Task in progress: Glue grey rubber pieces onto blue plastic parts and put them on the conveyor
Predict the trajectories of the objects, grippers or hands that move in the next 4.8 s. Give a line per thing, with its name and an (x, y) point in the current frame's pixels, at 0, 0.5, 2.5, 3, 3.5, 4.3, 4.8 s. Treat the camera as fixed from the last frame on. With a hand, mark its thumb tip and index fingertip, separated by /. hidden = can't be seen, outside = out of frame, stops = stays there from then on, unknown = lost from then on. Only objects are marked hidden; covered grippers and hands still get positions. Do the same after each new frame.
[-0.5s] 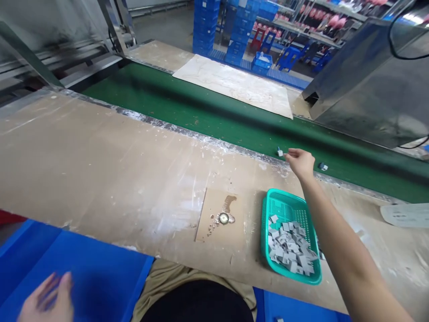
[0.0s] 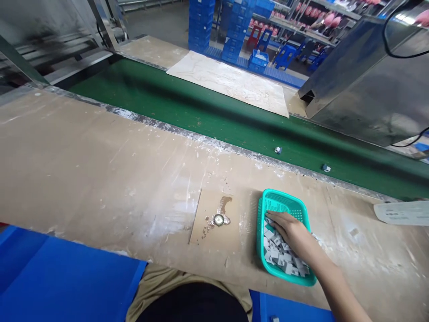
grey rubber piece: hidden (217, 232) (282, 159) stops
blue plastic part: hidden outside (281, 158) stops
grey rubber piece: hidden hidden hidden (273, 237) (277, 234) (216, 229) (207, 231)
blue plastic part: hidden hidden hidden hidden (74, 311) (176, 271) (173, 265)
right hand: (272, 222)/(264, 216) (238, 227)/(231, 221) (283, 160)/(282, 158) (269, 236)/(270, 237) (279, 232)/(273, 227) (225, 230)/(225, 224) (222, 231)/(219, 223)

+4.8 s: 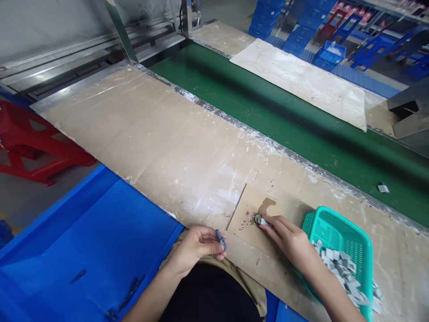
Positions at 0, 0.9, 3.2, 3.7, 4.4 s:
grey rubber piece: (263, 221) (273, 242) (401, 181) stops
blue plastic part: (221, 239) (263, 237) (394, 179) stops
grey rubber piece: hidden hidden (286, 227) (263, 221) (276, 222)
blue plastic part: hidden hidden hidden (177, 245) (243, 225)
left hand: (228, 247)/(226, 241) (269, 243)/(262, 239) unknown
right hand: (264, 227)/(260, 219) (270, 250)/(271, 255) (281, 229)/(277, 225) (263, 223)/(258, 216) (277, 223)/(279, 213)

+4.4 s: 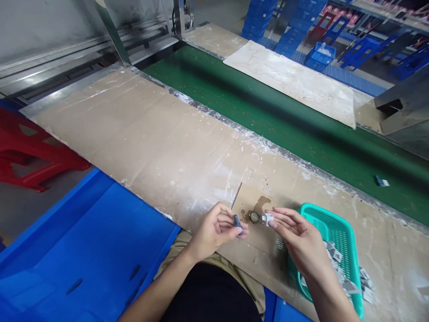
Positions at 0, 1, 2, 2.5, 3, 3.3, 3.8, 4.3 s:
grey rubber piece: (268, 219) (259, 228) (392, 165) stops
blue plastic part: (237, 224) (252, 230) (388, 163) stops
grey rubber piece: hidden hidden hidden (337, 235) (325, 228) (282, 220) (263, 220) (255, 218)
blue plastic part: hidden hidden hidden hidden hidden (204, 223) (219, 229) (220, 231)
left hand: (241, 230)/(231, 222) (264, 240)/(243, 235) unknown
right hand: (271, 221)/(273, 211) (262, 237)/(264, 227) (337, 207)/(334, 204) (324, 238)/(318, 231) (309, 230)/(300, 225) (269, 225)/(265, 211) (262, 222)/(258, 217) (256, 220)/(254, 215)

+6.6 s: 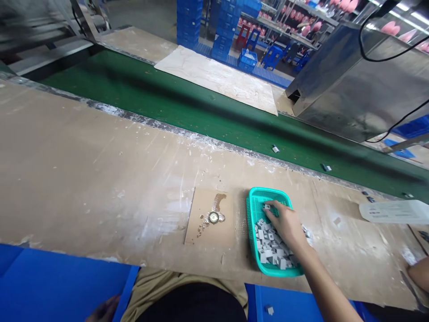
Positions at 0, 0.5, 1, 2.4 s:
grey rubber piece: (267, 207) (247, 213) (216, 223) (209, 267)
right hand: (267, 208)/(264, 204) (249, 215)/(245, 208) (218, 227)/(212, 218) (207, 283)/(220, 267)

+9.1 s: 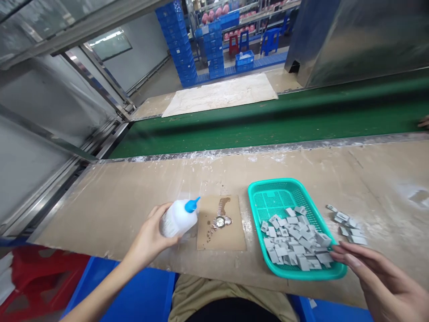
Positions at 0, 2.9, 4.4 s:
grey rubber piece: hidden (255, 220) (214, 232)
right hand: (346, 257)/(341, 246) (250, 225)/(253, 215) (214, 236)/(214, 225)

